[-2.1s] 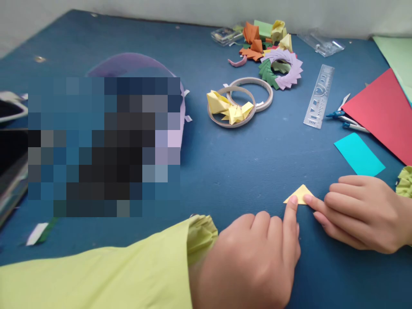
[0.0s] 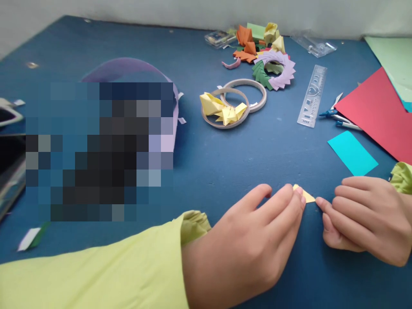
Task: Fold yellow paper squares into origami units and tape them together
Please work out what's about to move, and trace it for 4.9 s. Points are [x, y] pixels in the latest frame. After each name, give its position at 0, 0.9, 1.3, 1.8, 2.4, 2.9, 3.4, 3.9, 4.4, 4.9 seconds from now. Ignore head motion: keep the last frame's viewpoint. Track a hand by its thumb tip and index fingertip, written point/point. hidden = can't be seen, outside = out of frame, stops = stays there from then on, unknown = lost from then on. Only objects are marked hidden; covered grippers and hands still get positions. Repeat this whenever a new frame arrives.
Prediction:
small folded yellow paper: [302, 195] [302, 195] [302, 195] [302, 195] [303, 194] [303, 194] [296, 192] [302, 196] [305, 204] [311, 207]
left hand: [296, 230]/[304, 213] [295, 228]/[304, 210] [296, 233]/[305, 212] [296, 229]/[302, 213] [294, 231]/[302, 213] [295, 224]/[303, 207] [291, 198]/[291, 190] [289, 205]/[299, 196] [301, 212]/[308, 201] [295, 223]/[316, 208]
right hand: [319, 223]/[330, 223] [321, 228]/[318, 219] [326, 220]/[326, 219] [324, 223]/[317, 217] [322, 227]/[317, 216] [319, 222]/[326, 220] [319, 215]/[329, 220] [318, 213]/[328, 217] [315, 208]/[319, 212] [319, 203]/[314, 205]

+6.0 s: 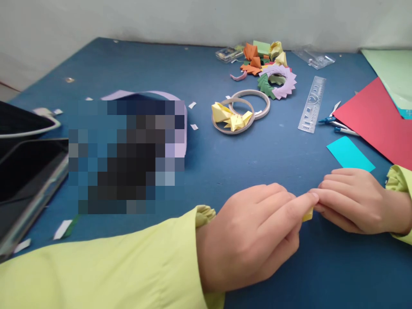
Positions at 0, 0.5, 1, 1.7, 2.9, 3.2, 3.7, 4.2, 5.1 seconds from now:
small folded yellow paper: [308, 215] [300, 204] [308, 225] [302, 205] [304, 207] [303, 206] [300, 205] [301, 209] [303, 206]
left hand: [294, 217]/[319, 198] [292, 207]/[290, 222] [297, 219]/[287, 245] [290, 209]/[277, 236] [289, 211]/[302, 195] [294, 212]/[300, 193] stops
right hand: [317, 205]/[314, 206] [309, 237]/[327, 215] [305, 253]/[322, 224] [317, 207]/[333, 225] [314, 208]/[328, 222] [331, 226]/[313, 206] [327, 228]/[307, 207] [323, 225]/[303, 208] [331, 216]/[316, 211]

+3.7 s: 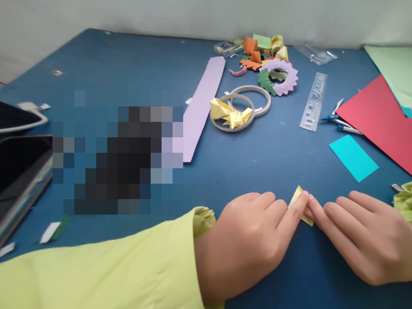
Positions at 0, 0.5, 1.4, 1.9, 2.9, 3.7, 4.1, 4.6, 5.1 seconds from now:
right hand: [330, 230]/[309, 208] [326, 227]/[305, 209] [334, 218]/[318, 212] [327, 226]/[317, 221] [329, 221]/[333, 233] [328, 220]/[328, 228] [326, 220]/[324, 227] [328, 218]/[323, 225] [325, 212]/[312, 207]

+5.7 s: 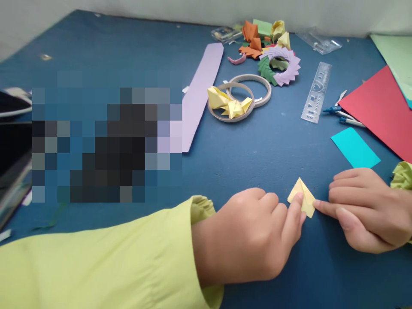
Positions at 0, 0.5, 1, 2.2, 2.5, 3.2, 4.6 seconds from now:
left hand: [300, 223]/[298, 209] [293, 219]/[302, 201] [294, 218]/[301, 201] [296, 217]/[305, 191] [297, 217]/[305, 192] [301, 227]/[295, 214] [300, 228]/[294, 218]
right hand: [334, 215]/[323, 221] [331, 215]/[339, 231] [330, 218]/[323, 225] [323, 201]/[310, 193] [327, 209]/[317, 205] [334, 262]/[320, 231] [318, 264]/[310, 221]

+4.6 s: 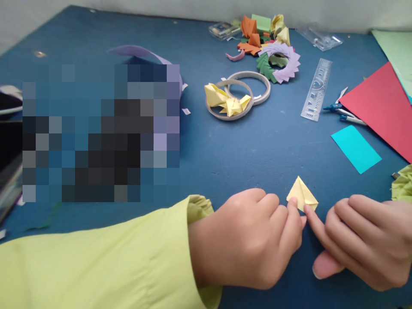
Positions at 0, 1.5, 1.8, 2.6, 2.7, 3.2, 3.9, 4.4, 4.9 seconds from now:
left hand: [299, 228]/[293, 217] [295, 212]/[292, 197] [297, 221]/[301, 197] [298, 226]/[304, 199] [298, 224]/[304, 200] [300, 222]/[305, 203] [300, 223]/[305, 204] [299, 221]/[307, 204] [301, 218]/[303, 207]
right hand: [318, 263]/[309, 220] [307, 203]/[295, 182] [315, 196]/[295, 181] [315, 192]/[296, 173] [315, 191]/[297, 174] [315, 191]/[298, 174] [316, 194]/[302, 183] stops

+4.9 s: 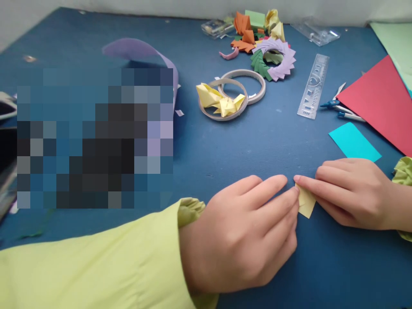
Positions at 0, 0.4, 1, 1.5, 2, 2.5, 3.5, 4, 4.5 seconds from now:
left hand: [298, 219]/[301, 207] [299, 241]/[296, 231] [299, 203]/[293, 200] [299, 202]/[298, 208] [294, 193]/[293, 212] [306, 223]/[297, 217] [301, 221]/[298, 196] [304, 223]/[299, 194] [298, 239]/[309, 213]
right hand: [315, 193]/[300, 183] [315, 193]/[300, 183] [311, 196]/[298, 182] [320, 206]/[319, 208] [315, 216]/[332, 227] [312, 207]/[333, 221] [329, 225]/[303, 205] [323, 222]/[302, 202] [326, 236]/[321, 230]

